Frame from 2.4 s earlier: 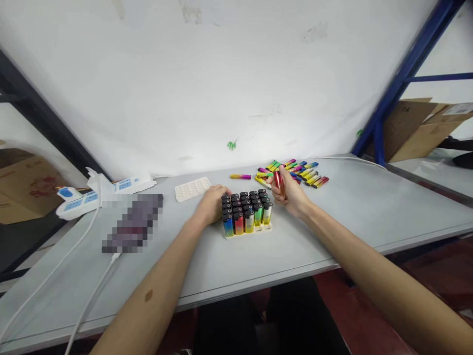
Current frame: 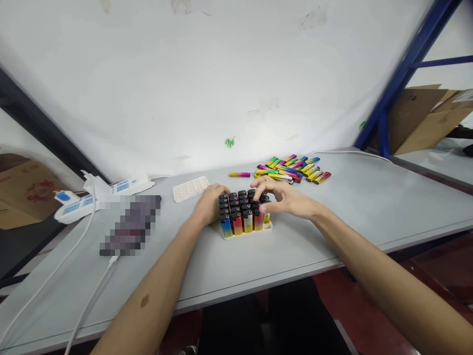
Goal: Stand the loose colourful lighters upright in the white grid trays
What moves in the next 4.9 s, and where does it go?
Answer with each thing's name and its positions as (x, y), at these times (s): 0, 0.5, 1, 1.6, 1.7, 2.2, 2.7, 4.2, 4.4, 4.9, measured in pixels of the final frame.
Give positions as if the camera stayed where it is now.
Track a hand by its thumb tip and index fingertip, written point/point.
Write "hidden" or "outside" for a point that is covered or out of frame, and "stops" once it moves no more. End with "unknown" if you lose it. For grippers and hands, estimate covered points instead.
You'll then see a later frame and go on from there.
white grid tray full of lighters: (245, 221) (245, 221) (245, 221) (245, 221) (245, 221) (245, 221) (245, 221) (249, 217) (233, 220) (199, 224)
white grid tray: (191, 188) (191, 188) (191, 188) (191, 188) (191, 188) (191, 188) (191, 188) (191, 188) (191, 188) (209, 186)
red and gold lighter: (258, 217) (258, 218) (258, 218) (258, 218) (258, 218) (258, 218) (258, 218) (260, 213) (245, 219) (213, 223)
silver and gold lighter: (262, 179) (262, 179) (263, 180) (276, 183) (277, 184) (278, 184) (277, 183) (268, 214) (248, 216) (216, 219)
left hand: (225, 201)/(231, 197) (225, 200)/(231, 198) (225, 201)/(231, 199) (225, 202)/(230, 199) (225, 201)/(231, 198) (225, 202)/(231, 199) (225, 201)/(230, 198) (273, 220)/(260, 199) (255, 223)/(243, 201) (222, 225)/(210, 204)
right hand: (259, 206)/(256, 203) (266, 188)/(269, 184) (270, 181)/(275, 183) (271, 170)/(276, 189) (274, 172)/(279, 189) (274, 171)/(279, 190) (273, 171)/(281, 180) (264, 183)/(269, 193) (247, 192)/(244, 192) (217, 192)/(221, 187)

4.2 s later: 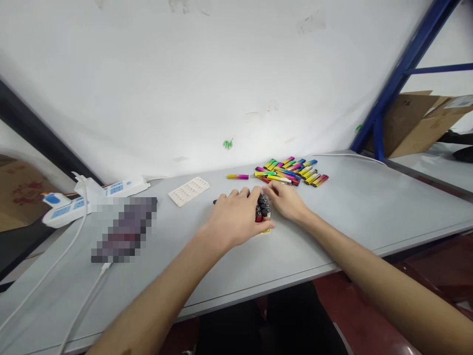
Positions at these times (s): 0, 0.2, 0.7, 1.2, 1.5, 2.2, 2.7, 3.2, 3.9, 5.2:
white grid tray full of lighters: (248, 221) (231, 224) (196, 229) (188, 205) (194, 191) (190, 189) stops
white grid tray: (189, 190) (189, 190) (207, 189) (250, 203) (254, 202) (252, 202) (260, 205) stops
red and gold lighter: (259, 216) (243, 222) (210, 227) hidden hidden hidden hidden hidden hidden hidden
silver and gold lighter: (268, 219) (250, 221) (217, 224) hidden hidden hidden hidden hidden hidden hidden
silver and gold lighter: (282, 179) (282, 179) (282, 179) (282, 179) (281, 177) (283, 179) (284, 184) (286, 183) (283, 186) (241, 194)
left hand: (272, 225)/(259, 202) (254, 228)/(242, 205) (220, 229)/(208, 208) (209, 195)/(194, 180) (209, 181)/(201, 167) (246, 208)/(242, 201) (251, 212)/(248, 207) (252, 213)/(250, 209) (257, 222)/(244, 198) (259, 221)/(244, 202)
right hand: (263, 186)/(267, 197) (245, 195)/(242, 195) (214, 195)/(218, 190) (256, 192)/(270, 205) (279, 179)/(283, 178) (282, 171)/(287, 173) (279, 166)/(284, 188) (281, 168)/(287, 187) (279, 168)/(276, 187) (290, 182)/(294, 178)

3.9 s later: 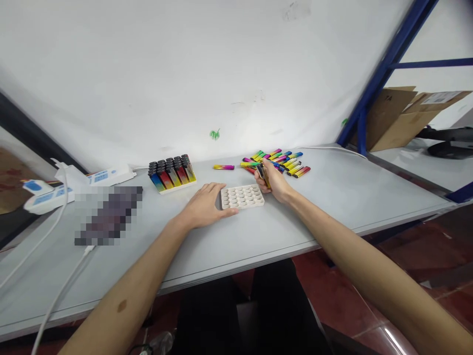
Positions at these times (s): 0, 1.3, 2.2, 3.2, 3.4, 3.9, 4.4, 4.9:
white grid tray: (242, 196) (241, 196) (241, 196) (241, 196) (241, 196) (241, 196) (250, 203) (252, 205)
silver and gold lighter: (264, 177) (223, 183) (223, 183) (223, 183) (223, 183) (223, 183) (231, 188) (231, 192)
red and gold lighter: (302, 172) hidden (274, 161) (267, 172) (265, 175) (264, 175) (251, 175) (238, 187)
left hand: (237, 210)/(227, 188) (238, 209)/(226, 192) (238, 208)/(225, 190) (238, 208)/(225, 189) (237, 208)/(225, 190) (237, 208)/(225, 190) (243, 212)/(232, 198) (238, 204)/(233, 201)
right hand: (259, 159)/(257, 177) (272, 173)/(277, 169) (266, 168)/(274, 163) unknown

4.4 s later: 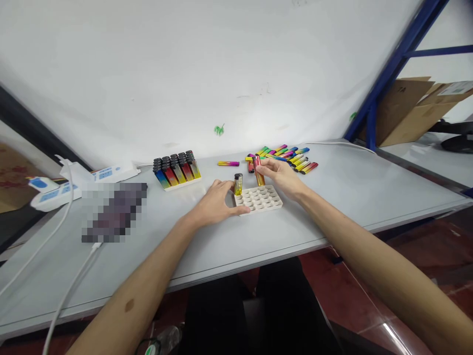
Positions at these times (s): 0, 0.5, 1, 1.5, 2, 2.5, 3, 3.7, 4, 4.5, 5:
white grid tray: (257, 199) (259, 202) (258, 203) (249, 202) (247, 203) (247, 204) (248, 204) (247, 205) stops
silver and gold lighter: (238, 184) (238, 188) (237, 188) (229, 186) (225, 190) stops
red and gold lighter: (259, 171) (247, 183) (246, 186) (238, 185) (234, 187) (234, 187) (234, 186) (233, 187) stops
silver and gold lighter: hidden hidden hidden (267, 168) (269, 165) (270, 168) (273, 171) (270, 171) (271, 171) (251, 181) (243, 189)
left hand: (250, 209)/(238, 195) (245, 200)/(240, 197) (242, 200)/(239, 198) (231, 200)/(233, 196) (233, 201)/(224, 200) (237, 196)/(228, 199) (237, 196)/(226, 199) (238, 197)/(228, 201) (238, 197)/(228, 200) (243, 199)/(235, 197) (246, 200)/(234, 197)
right hand: (257, 167)/(257, 170) (247, 185)/(247, 180) (246, 189)/(249, 187) (270, 174)/(275, 172) (263, 158)/(268, 167) (268, 154)/(271, 175) (267, 153)/(270, 173) (266, 156)/(274, 176) (268, 157)/(274, 176) (251, 174)/(254, 172) (242, 186)/(246, 185)

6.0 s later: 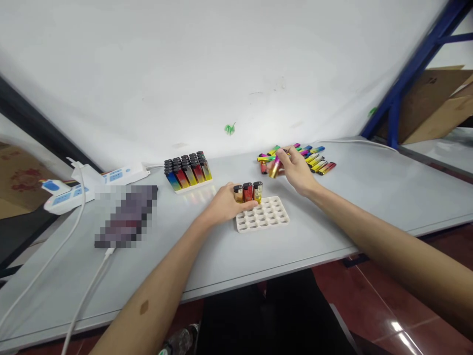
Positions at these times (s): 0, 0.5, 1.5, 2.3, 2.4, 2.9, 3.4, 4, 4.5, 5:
magenta and gold lighter: (276, 166) (289, 170) (288, 171) (272, 183) (271, 187) (266, 192) stops
red and gold lighter: (264, 167) (264, 167) (264, 167) (264, 167) (264, 167) (264, 167) (269, 172) (284, 168) (281, 172) (279, 171)
right hand: (276, 149)/(277, 157) (287, 153)/(288, 175) (285, 158)/(290, 177) (268, 183)/(271, 182) (267, 185)/(271, 183) (275, 165)/(268, 175) (270, 171)/(273, 172) (282, 149)/(276, 171) (277, 160)/(281, 176) (276, 157)/(280, 176)

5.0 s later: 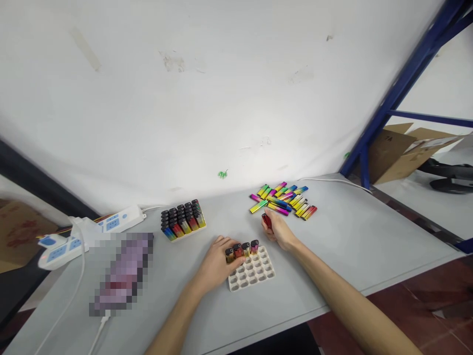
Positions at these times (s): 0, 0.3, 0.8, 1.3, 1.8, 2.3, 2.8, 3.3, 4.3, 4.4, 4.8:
white grid tray: (250, 268) (250, 269) (240, 258) stops
silver and gold lighter: (230, 255) (230, 256) (219, 247) stops
red and gold lighter: (238, 251) (238, 252) (226, 243) stops
silver and gold lighter: (246, 249) (246, 250) (234, 240) stops
magenta and gold lighter: (254, 248) (255, 248) (242, 236) stops
red and gold lighter: (268, 222) (269, 223) (254, 228) (250, 230) stops
green and gold lighter: (258, 206) (258, 206) (258, 206) (258, 206) (258, 206) (258, 206) (266, 211) (265, 211) (247, 202) (238, 195) (227, 186)
left hand: (245, 257)/(243, 250) (245, 257)/(243, 250) (235, 248)/(231, 244) stops
right hand: (264, 209)/(268, 227) (265, 211)/(269, 227) (256, 225)/(254, 227) (252, 229)/(247, 229) (252, 230)/(247, 229) (257, 212)/(254, 205) (267, 216)/(265, 212) (265, 217)/(268, 213) (244, 190)/(247, 205) (236, 187)/(240, 199) (228, 183)/(227, 188)

